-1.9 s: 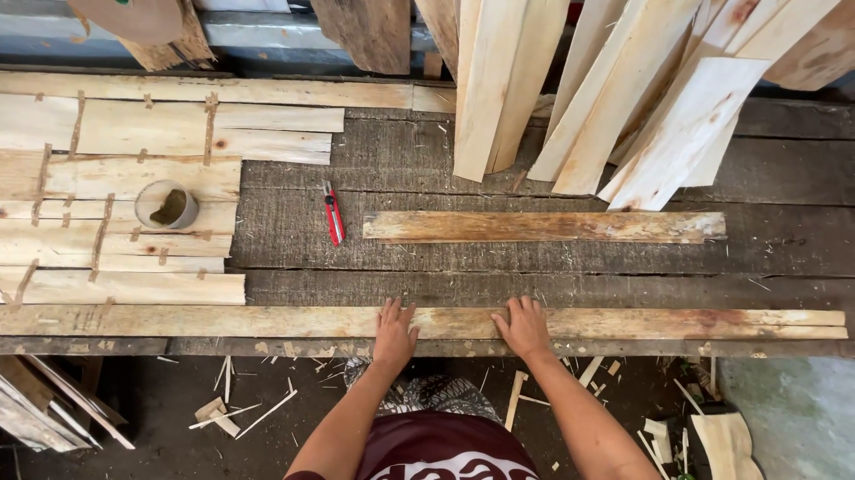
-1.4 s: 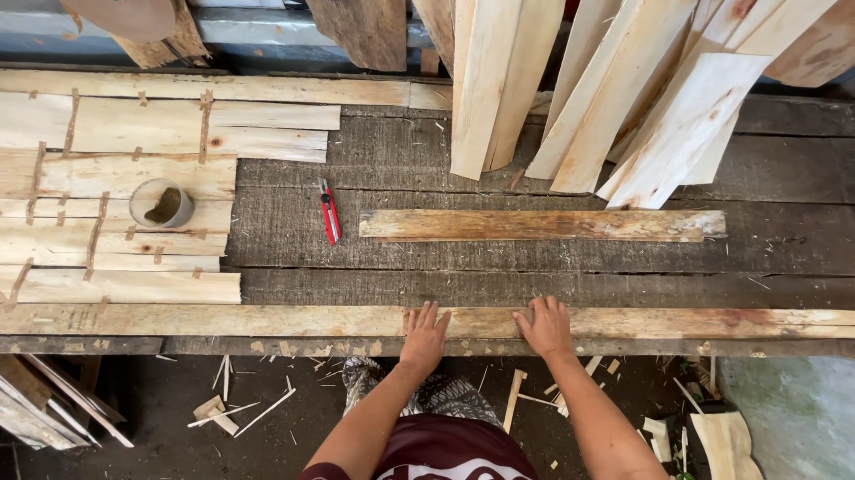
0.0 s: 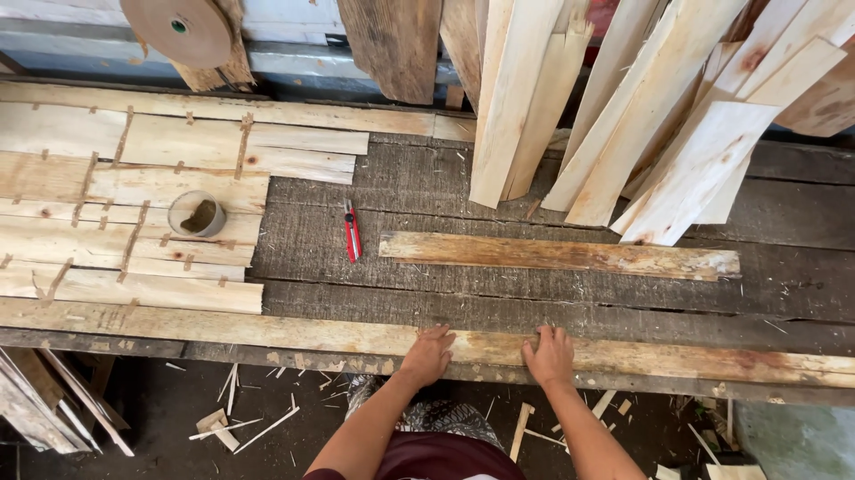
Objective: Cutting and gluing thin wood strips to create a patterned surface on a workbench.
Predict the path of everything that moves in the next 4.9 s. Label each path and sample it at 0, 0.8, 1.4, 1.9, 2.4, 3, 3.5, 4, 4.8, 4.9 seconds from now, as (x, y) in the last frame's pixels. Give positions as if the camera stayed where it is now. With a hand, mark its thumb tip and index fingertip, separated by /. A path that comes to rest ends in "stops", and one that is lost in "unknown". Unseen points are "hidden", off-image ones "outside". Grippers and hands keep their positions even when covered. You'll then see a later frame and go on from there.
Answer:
red utility knife: (351, 233) (351, 233) (355, 228) (367, 180) (375, 171) (357, 150) stops
long veneer strip with reddish stain: (661, 360) (624, 356) (624, 356) (624, 356) hidden hidden hidden hidden hidden hidden
left hand: (449, 353)/(452, 333) (335, 282)/(341, 267) (320, 216)/(324, 198) (345, 156)/(338, 132) (349, 153)/(345, 130) (346, 150)/(350, 133) (346, 149)/(350, 132) (347, 152)/(356, 139) stops
right hand: (527, 342)/(540, 329) (370, 265)/(376, 251) (356, 246)/(367, 237) (365, 195)/(370, 190) (369, 185)/(377, 179) (355, 166)/(367, 145) stops

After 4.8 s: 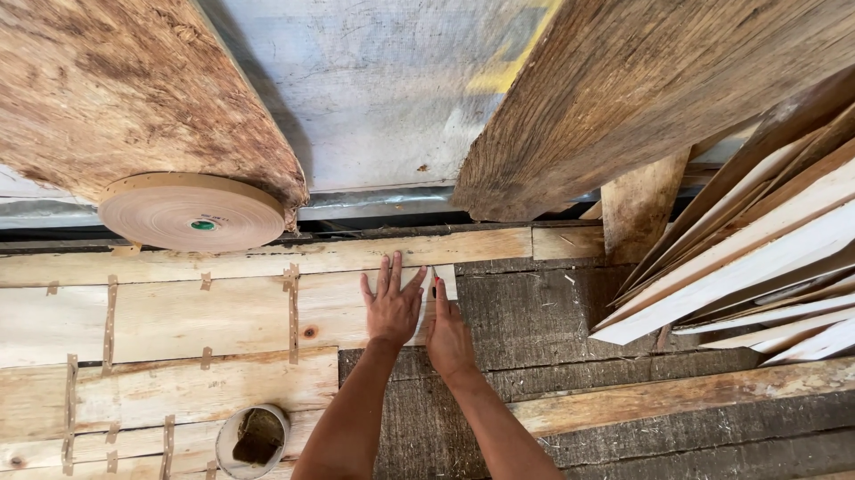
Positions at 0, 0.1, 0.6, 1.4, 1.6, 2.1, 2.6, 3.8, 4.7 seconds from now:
red utility knife: (436, 293) (435, 292) (436, 296) (436, 309) (437, 312) (436, 319) (439, 296) stops
right hand: (434, 317)/(445, 280) (435, 315)/(445, 279) (435, 320)/(445, 285) (439, 337)/(446, 297) (442, 339)/(447, 300) (439, 349)/(445, 310) (437, 324)/(449, 287) (434, 317)/(445, 284) (435, 325)/(445, 287)

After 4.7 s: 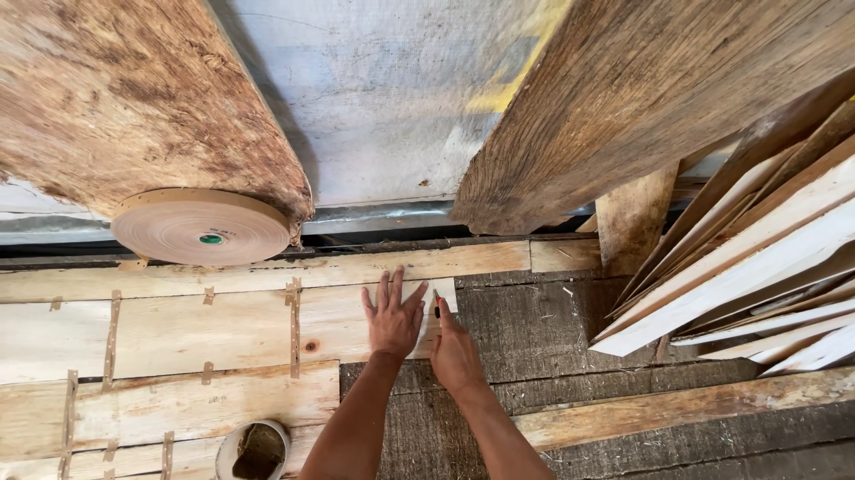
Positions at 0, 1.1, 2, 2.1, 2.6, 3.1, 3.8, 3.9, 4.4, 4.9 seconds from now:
red utility knife: (438, 311) (482, 305) (496, 313) stops
small square veneer offcut: hidden (448, 295) (446, 292) (446, 292) (447, 292) (456, 306) outside outside outside hidden
left hand: (422, 305)/(425, 284) (423, 304)/(426, 284) (420, 306)/(425, 288) (422, 306)/(426, 287) (421, 305)/(426, 288) (418, 308)/(423, 288) (420, 425)/(425, 406) (422, 447)/(427, 427) (429, 476)/(431, 458) (419, 416)/(416, 389)
right hand: (437, 336)/(446, 298) (483, 317)/(488, 309) (443, 286)/(457, 284) (443, 284)/(454, 286) (447, 281)/(452, 284) (466, 298)/(466, 294) outside outside outside (469, 426)/(463, 409)

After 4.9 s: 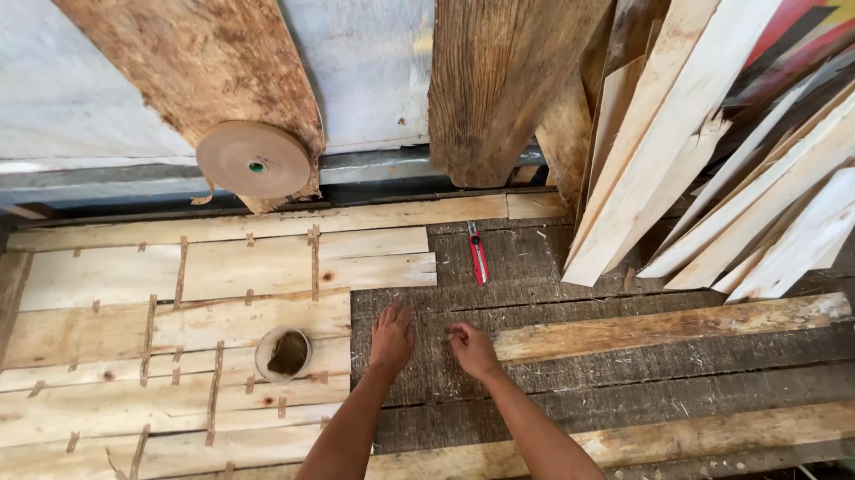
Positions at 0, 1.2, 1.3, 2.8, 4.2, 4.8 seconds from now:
red utility knife: (477, 255) (477, 255) (477, 255) (425, 256) (415, 249) (417, 243)
left hand: (411, 325)/(409, 305) (415, 276)/(416, 253) stops
right hand: (453, 337)/(450, 328) (425, 263)/(431, 264) (425, 262)/(430, 265) (429, 283)/(439, 255) (424, 289)/(436, 259) (431, 287)/(441, 257)

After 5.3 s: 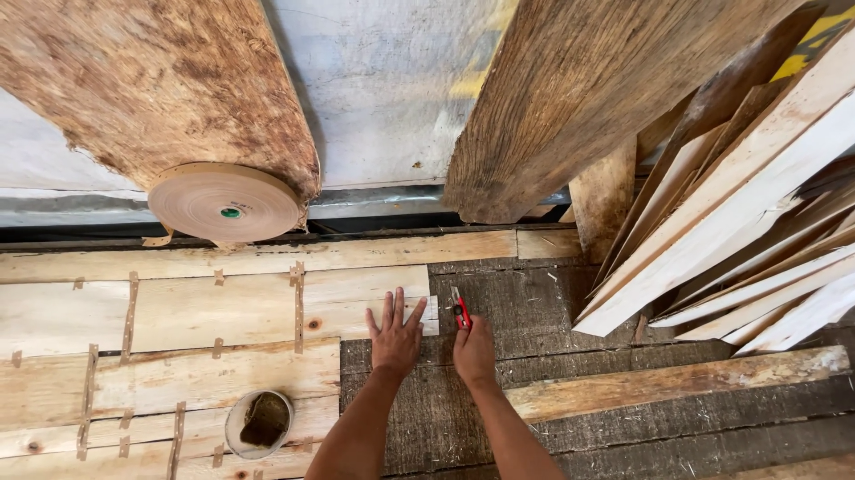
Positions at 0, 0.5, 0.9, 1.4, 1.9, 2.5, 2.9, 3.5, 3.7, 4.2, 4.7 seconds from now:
red utility knife: (461, 313) (485, 314) stops
right hand: (464, 325)/(472, 316) (436, 313)/(443, 299) (433, 306)/(439, 304) (445, 315)/(452, 306) (432, 318)/(439, 317) (428, 311)/(434, 316) (443, 310)/(443, 304) (440, 323)/(442, 316) (438, 324)/(442, 318) (440, 319)/(442, 312) (433, 324)/(441, 321)

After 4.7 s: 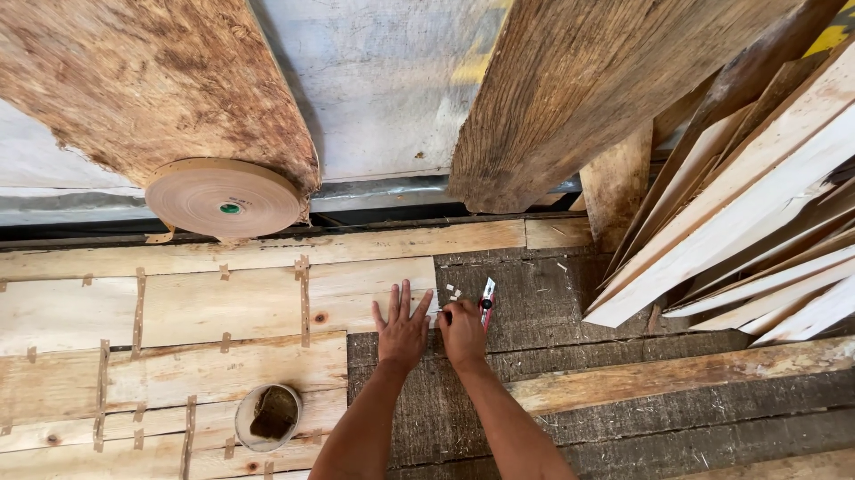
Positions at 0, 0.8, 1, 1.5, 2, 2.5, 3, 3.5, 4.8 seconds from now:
tiny veneer chips: (453, 291) (453, 291) (453, 291) (453, 291) (453, 291) (453, 291) (456, 297) (459, 305) (466, 315)
right hand: (438, 316)/(446, 313) (439, 317)/(446, 311) (439, 318)/(447, 312) (439, 318)/(446, 314) (447, 313)/(450, 310) (455, 302)/(453, 285) (452, 308)/(454, 300) (455, 310)/(456, 300) (461, 318)/(464, 314)

